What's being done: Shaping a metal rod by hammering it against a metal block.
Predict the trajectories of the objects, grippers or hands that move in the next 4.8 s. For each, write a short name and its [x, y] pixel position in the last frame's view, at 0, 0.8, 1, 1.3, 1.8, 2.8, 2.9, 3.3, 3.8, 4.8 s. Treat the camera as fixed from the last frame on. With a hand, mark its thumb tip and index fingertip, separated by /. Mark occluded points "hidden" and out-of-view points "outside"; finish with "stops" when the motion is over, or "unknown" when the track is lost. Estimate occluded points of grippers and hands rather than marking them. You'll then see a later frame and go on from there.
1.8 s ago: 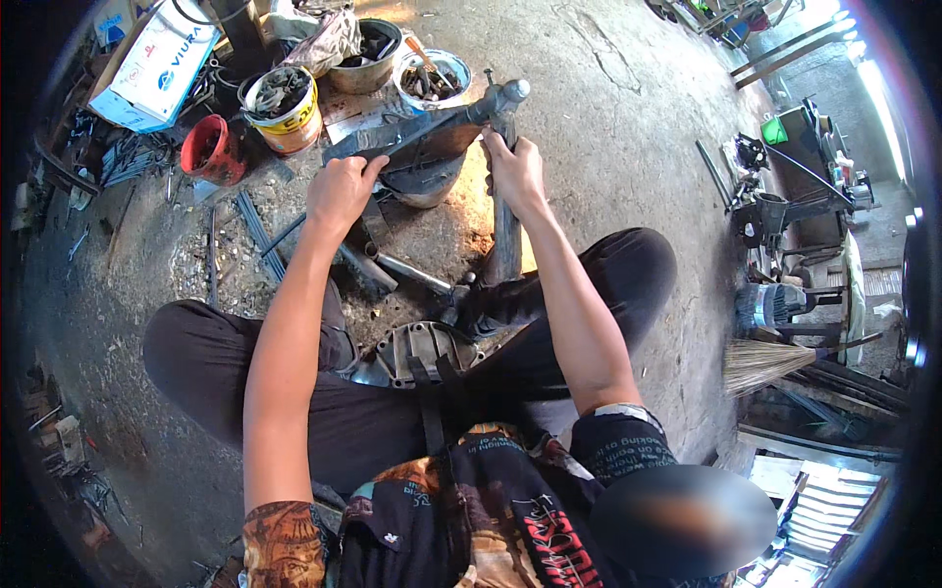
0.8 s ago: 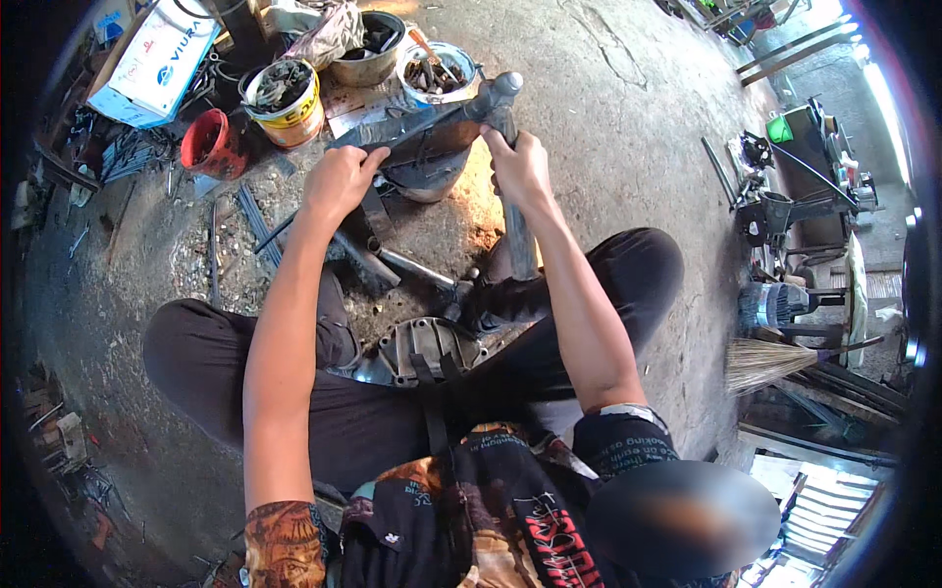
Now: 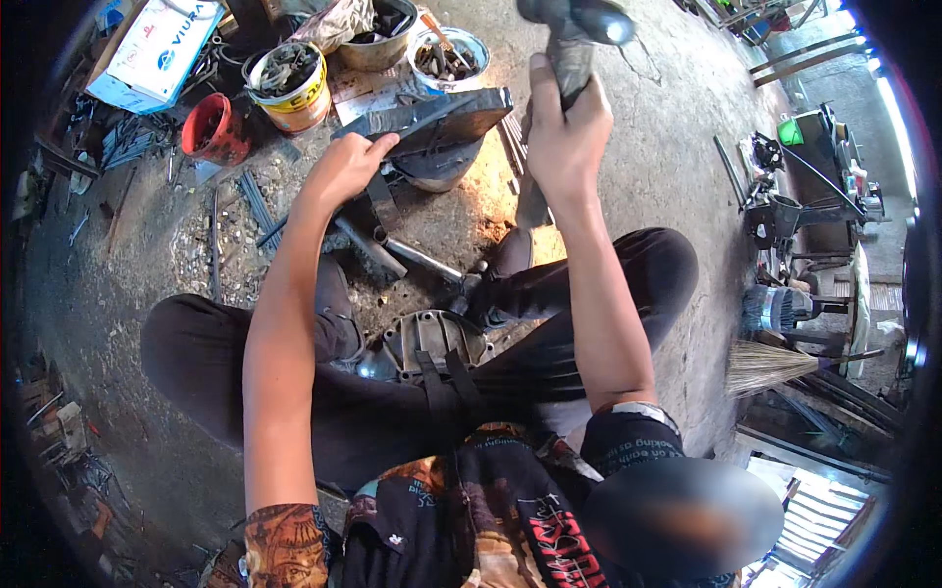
ball-peen hammer with wooden handle: [559, 85] [524, 127] [521, 125] [506, 139] [522, 128] [517, 135] [519, 132] [527, 112] [514, 135] [531, 137]
right hand: [524, 85]/[531, 100] [500, 108]/[519, 131] [500, 99]/[520, 120] [488, 112]/[511, 128] [498, 112]/[514, 142] [494, 117]/[512, 142] [495, 113]/[514, 141] [498, 93]/[524, 114] [490, 117]/[507, 147] [509, 116]/[523, 142]

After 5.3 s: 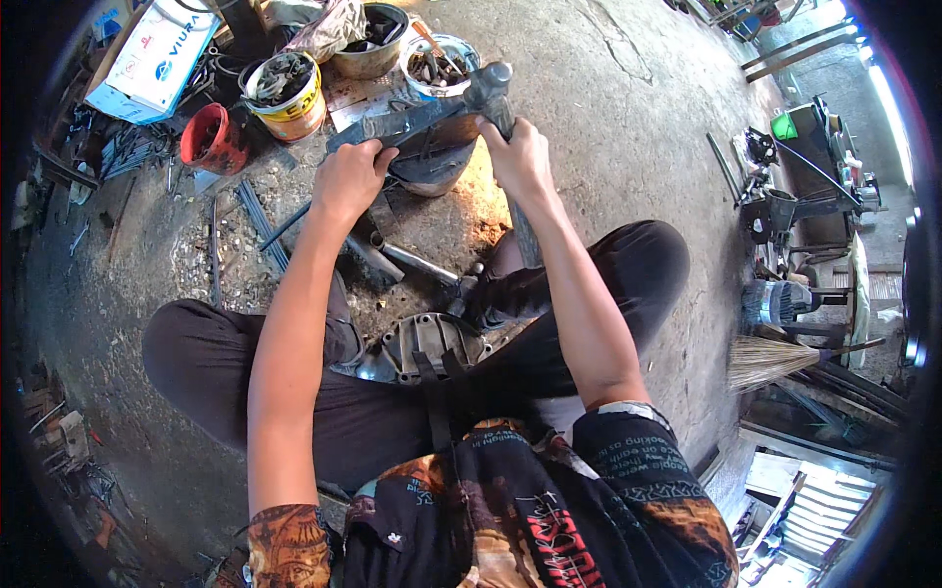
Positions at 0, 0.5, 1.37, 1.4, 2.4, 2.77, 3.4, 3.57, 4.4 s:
ball-peen hammer with wooden handle: [505, 137] [507, 139] [545, 96] [551, 89] [537, 107] [506, 131] [503, 136] [544, 102] [517, 125]
left hand: [395, 150]/[372, 162] [394, 153]/[374, 165] [388, 147]/[372, 169] [388, 147]/[371, 168] [391, 147]/[368, 170] [376, 149]/[360, 170] [396, 149]/[382, 160] stops
right hand: [482, 117]/[506, 141] [490, 110]/[511, 133] [516, 84]/[528, 98] [511, 88]/[523, 101] [500, 93]/[524, 111] [485, 111]/[502, 141] [480, 116]/[506, 138] [520, 86]/[534, 105] [492, 108]/[508, 133]

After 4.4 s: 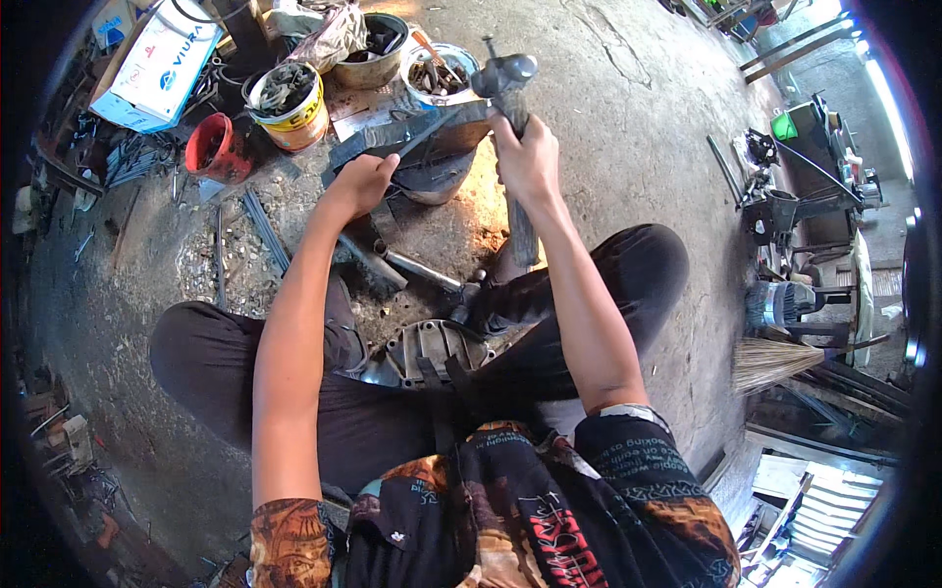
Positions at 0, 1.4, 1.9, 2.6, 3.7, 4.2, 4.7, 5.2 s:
ball-peen hammer with wooden handle: [515, 132] [529, 107] [511, 146] [544, 98] [532, 108] [508, 142] [500, 134] [508, 144]
right hand: [490, 116]/[507, 140] [498, 96]/[511, 120] [492, 123]/[507, 156] [502, 94]/[515, 103] [496, 102]/[513, 116] [487, 124]/[505, 156] [477, 116]/[500, 139] [482, 130]/[503, 156]

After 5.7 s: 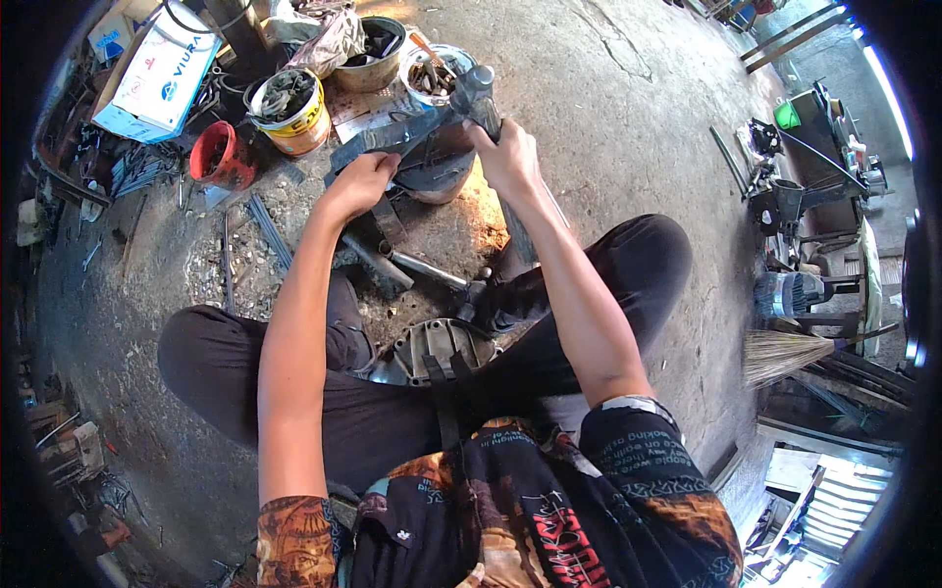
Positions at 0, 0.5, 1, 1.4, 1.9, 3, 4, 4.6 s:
ball-peen hammer with wooden handle: [495, 138] [501, 136] [507, 133] [511, 124] [509, 137] [509, 136] [508, 143] [538, 105]
right hand: [470, 122]/[496, 139] [480, 122]/[500, 147] [484, 121]/[505, 143] [486, 111]/[510, 130] [484, 120]/[506, 149] [487, 121]/[509, 147] [487, 129]/[507, 157] [503, 99]/[519, 119]

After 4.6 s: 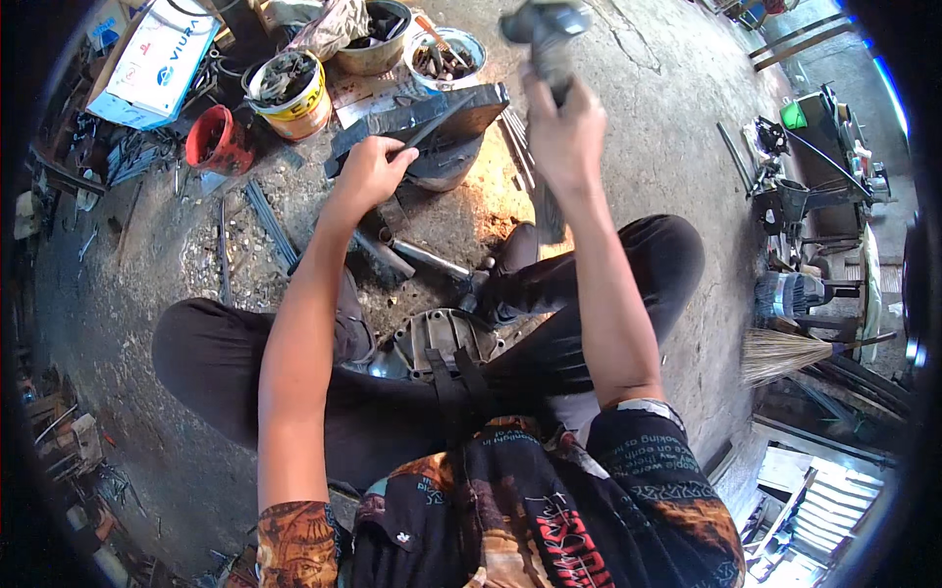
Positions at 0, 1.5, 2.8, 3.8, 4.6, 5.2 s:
ball-peen hammer with wooden handle: [553, 94] [545, 135] [526, 128] [524, 129] [524, 135] [507, 218]
thin dark metal rod: [390, 162] [375, 149] [378, 148] stops
left hand: [415, 154]/[405, 153] [391, 143]/[385, 137] [393, 143]/[389, 141] [394, 143]/[392, 136] stops
right hand: [517, 86]/[532, 107] [525, 106]/[534, 143] [500, 108]/[519, 139] [503, 109]/[520, 141] [503, 104]/[519, 133] [512, 183]/[507, 181]

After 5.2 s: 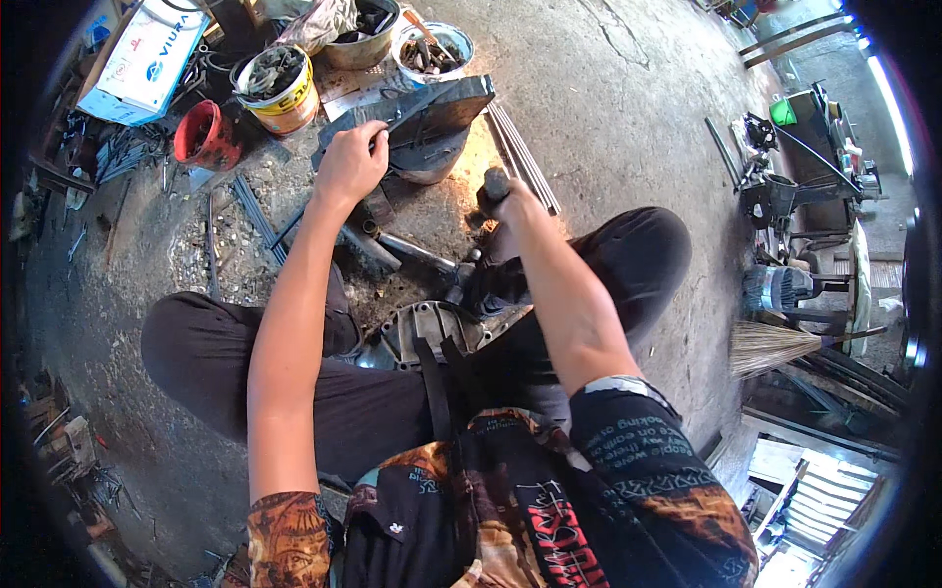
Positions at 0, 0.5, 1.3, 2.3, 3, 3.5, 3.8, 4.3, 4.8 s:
ball-peen hammer with wooden handle: [493, 210] [471, 187] [493, 200] stops
thin dark metal rod: [369, 146] [367, 154] [364, 107] [456, 76] [490, 81] [540, 128] [547, 127] [568, 137] [568, 148]
left hand: [384, 133]/[382, 128] [389, 142]/[385, 138] [383, 107]/[380, 95] [445, 85]/[463, 85] [485, 103]/[498, 94] [526, 139]/[542, 145] [532, 139]/[547, 160] [554, 154]/[561, 172] [557, 181]/[549, 167]
right hand: [498, 175]/[493, 173] [478, 162]/[468, 161] [424, 104]/[407, 76] outside [741, 22]/outside [787, 70]/outside [788, 74]/outside [790, 72]/outside [787, 72]/outside

